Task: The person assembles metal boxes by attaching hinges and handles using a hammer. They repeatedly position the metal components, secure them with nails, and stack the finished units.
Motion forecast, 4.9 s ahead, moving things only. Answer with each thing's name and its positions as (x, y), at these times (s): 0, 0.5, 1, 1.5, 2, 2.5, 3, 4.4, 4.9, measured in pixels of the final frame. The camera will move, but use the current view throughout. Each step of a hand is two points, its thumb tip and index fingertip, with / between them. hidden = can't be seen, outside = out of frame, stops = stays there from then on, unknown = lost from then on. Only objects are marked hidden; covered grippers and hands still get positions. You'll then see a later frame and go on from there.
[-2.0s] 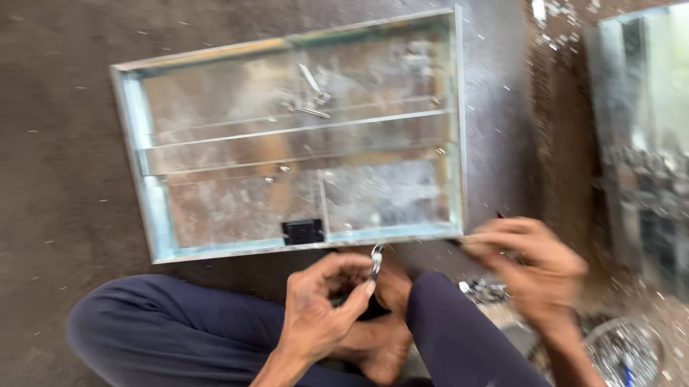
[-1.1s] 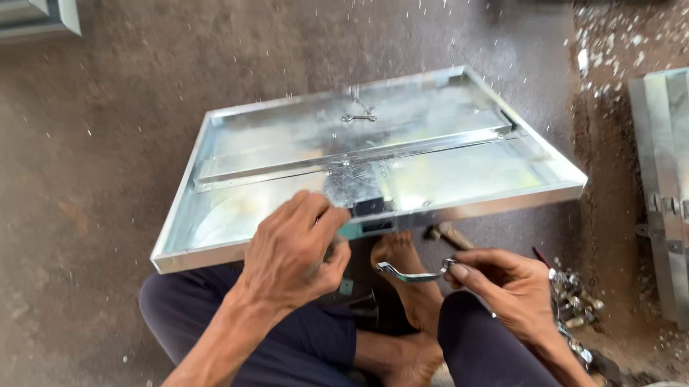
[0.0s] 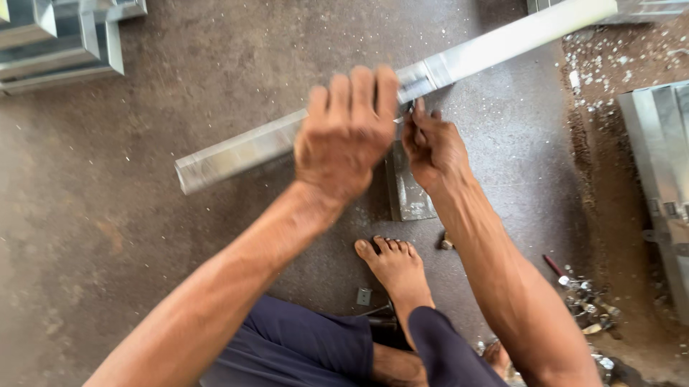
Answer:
metal door panel with black lock: (398, 88) (390, 170) (384, 171) (370, 176) (366, 177) (370, 180) (367, 179) (358, 111) (367, 85)
wooden-handled hammer: (448, 243) (448, 243) (448, 243) (511, 289) (470, 251) (489, 230) (468, 248) (560, 317) (560, 317)
left hand: (385, 77)/(370, 74) (378, 249)/(383, 239) (365, 258)/(420, 228) (369, 266)/(421, 229) (365, 268)/(420, 231) (366, 267)/(421, 232) (366, 268)/(419, 230) (346, 88)/(379, 25) (333, 85)/(361, 25)
right hand: (417, 109)/(426, 101) (480, 216)/(461, 203) (454, 250)/(445, 233) (536, 320)/(548, 311) (491, 301)/(482, 294) (483, 286)/(502, 291) (485, 309)/(472, 298) (586, 291)/(587, 284) (418, 152)/(409, 154)

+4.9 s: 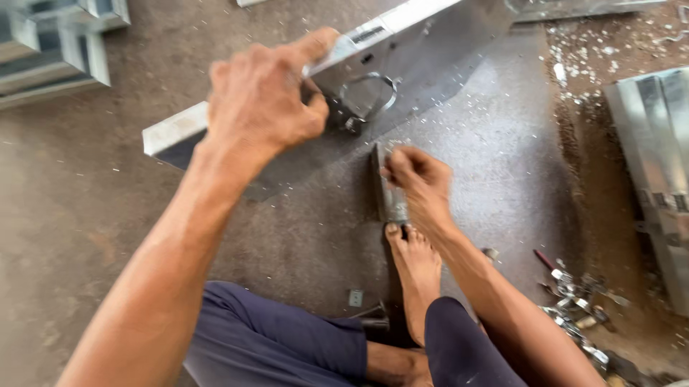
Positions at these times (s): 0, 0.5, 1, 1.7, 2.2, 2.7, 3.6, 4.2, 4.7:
metal door panel with black lock: (344, 91) (362, 79) (374, 78) (403, 83) (410, 164) (418, 169) (425, 180) stops
curved chrome handle: (379, 108) (384, 104) (387, 104) (403, 116) hidden hidden hidden hidden hidden
wooden-handled hammer: (491, 258) (491, 258) (491, 258) (491, 258) (491, 258) (491, 258) (491, 258) (491, 258) (551, 330)
left hand: (305, 97)/(328, 37) (320, 96)/(340, 39) (333, 100)/(351, 45) (323, 134)/(373, 63) (393, 248)/(432, 213) (406, 269)/(440, 218) (411, 271)/(442, 240) (412, 265)/(444, 237) (418, 262)/(442, 237)
right hand: (399, 154)/(391, 156) (352, 125)/(353, 127) (355, 123)/(362, 117) (363, 139)/(374, 128) (457, 232)/(437, 222) (466, 238)/(466, 240) (474, 267)/(443, 239) (505, 305)/(530, 285) (565, 358)/(563, 342)

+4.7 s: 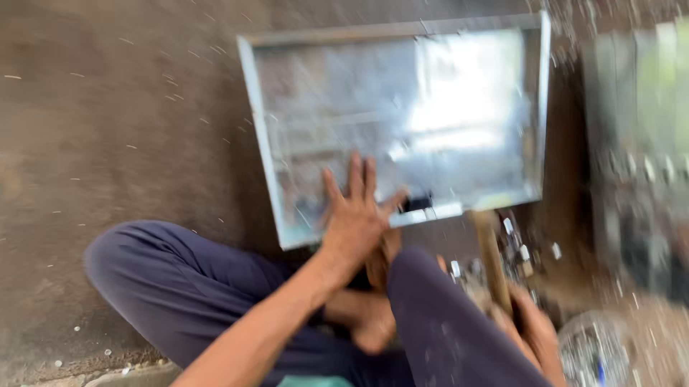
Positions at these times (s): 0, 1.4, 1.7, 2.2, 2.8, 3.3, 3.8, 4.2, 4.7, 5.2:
metal door panel with black lock: (398, 129) (405, 131) (393, 98) (368, 80) stops
wooden-handled hammer: (493, 269) (441, 225) (475, 272) (458, 249) stops
small square metal plate with holes: (318, 245) (318, 245) (318, 245) hidden hidden hidden (363, 195) (352, 202) (363, 205) (365, 188)
left hand: (381, 211)/(407, 187) (374, 221)/(405, 196) (352, 194)/(389, 142) (323, 262)/(343, 248) (296, 211)/(307, 203) (309, 194)/(313, 187) (351, 194)/(355, 185) (356, 213)/(354, 194) (360, 216)/(361, 201) (368, 174)/(380, 162)
right hand: (498, 294)/(498, 281) (437, 279)/(438, 258) (483, 309)/(490, 311) (518, 239)/(521, 228) (474, 233)/(478, 228) (381, 213)/(383, 205) (368, 207)/(372, 198) (382, 206)/(380, 198) (365, 215)/(366, 202) (428, 187)/(433, 176)

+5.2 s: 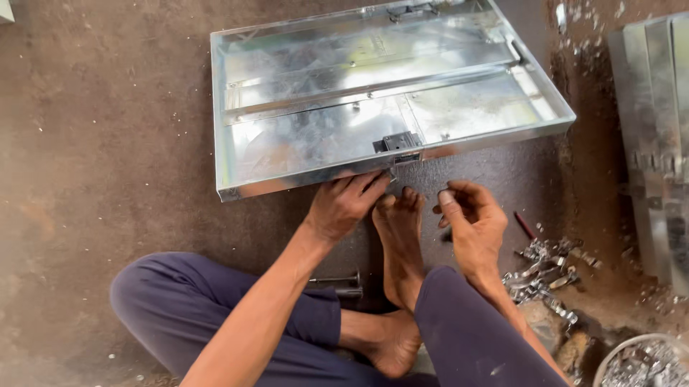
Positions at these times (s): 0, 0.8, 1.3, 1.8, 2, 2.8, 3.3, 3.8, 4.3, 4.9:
metal door panel with black lock: (377, 91) (370, 82) (374, 88) (374, 88) (374, 88) (374, 88) (374, 88) (374, 88) (374, 88) (314, 94)
small square metal plate with holes: (373, 206) (377, 178) (380, 180) (343, 205) (366, 186) (376, 179) (379, 180) (379, 181) (377, 174) hidden
left hand: (378, 189)/(390, 176) (334, 143)/(327, 132) (378, 177)/(379, 170) (335, 199)/(335, 192) (357, 183)/(363, 175) (371, 177)/(375, 167) (371, 175)/(376, 166) (369, 177)/(377, 166) (368, 176)/(368, 161) (309, 184)/(312, 169)
right hand: (442, 199)/(448, 185) (584, 100)/(541, 106) (402, 189)/(402, 180) (380, 190)/(382, 177) (401, 183)/(396, 175) (389, 195)/(386, 168) (389, 196)/(387, 170) (388, 194)/(388, 171) (394, 188)/(390, 168) (498, 161)/(499, 138)

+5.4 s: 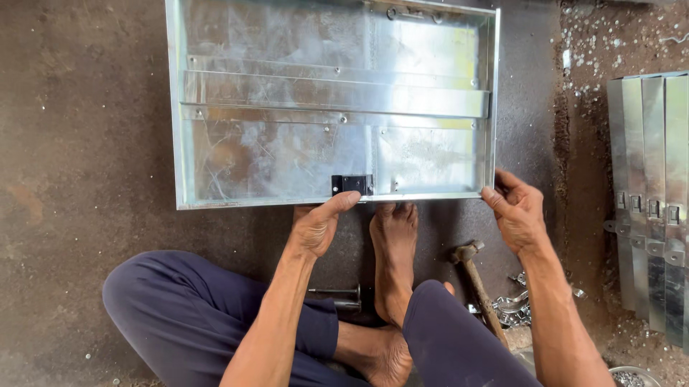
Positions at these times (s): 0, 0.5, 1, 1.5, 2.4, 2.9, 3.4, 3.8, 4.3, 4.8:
metal door panel with black lock: (336, 97) (335, 106) (339, 107) (342, 110) (342, 108) (344, 110) (630, 38) outside outside outside
wooden-handled hammer: (482, 296) (482, 296) (485, 260) (469, 252) (596, 332) (487, 257) stops
left hand: (350, 204)/(336, 179) (345, 205)/(329, 175) (350, 196)/(348, 186) (350, 201)/(344, 184) (349, 199)/(344, 183) (349, 206)/(330, 175) (519, 246)/(510, 217) outside (378, 211)/(379, 195) (384, 226)/(384, 212)
right hand: (485, 198)/(486, 173) (478, 269)/(491, 249) (489, 314)/(485, 296) (460, 277)/(452, 279) (505, 306)/(487, 300) (478, 293)/(477, 302) (588, 320)/(647, 303) outside outside outside

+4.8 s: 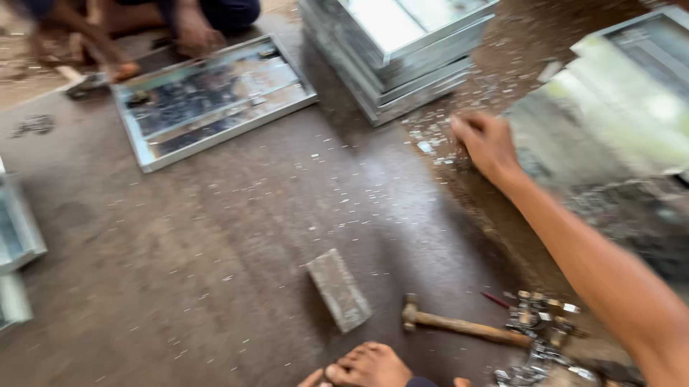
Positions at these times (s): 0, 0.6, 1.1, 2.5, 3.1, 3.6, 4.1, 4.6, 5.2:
metal door panel with silver lock: (409, 19) (401, 30) (370, 120) (283, 289) (283, 289) (283, 289) (283, 289) (283, 289) (288, 280)
curved chrome handle: hidden hidden hidden outside (301, 366) (364, 359) (383, 359) (387, 384) (381, 339)
left hand: (367, 343)/(363, 328) (354, 342)/(351, 328) (300, 315)/(293, 299) outside (305, 378)/(298, 361) (365, 375)/(351, 351) (384, 377)/(369, 351) (327, 380)/(301, 367) (281, 323)/(271, 306)
right hand: (446, 114)/(446, 119) (415, 49)/(438, 48) (428, 205)/(428, 185) (516, 308)/(522, 289) (513, 305)/(515, 299) (535, 300)/(542, 298) (397, 349)/(393, 338) (402, 352)/(398, 347) (405, 324)/(399, 314)

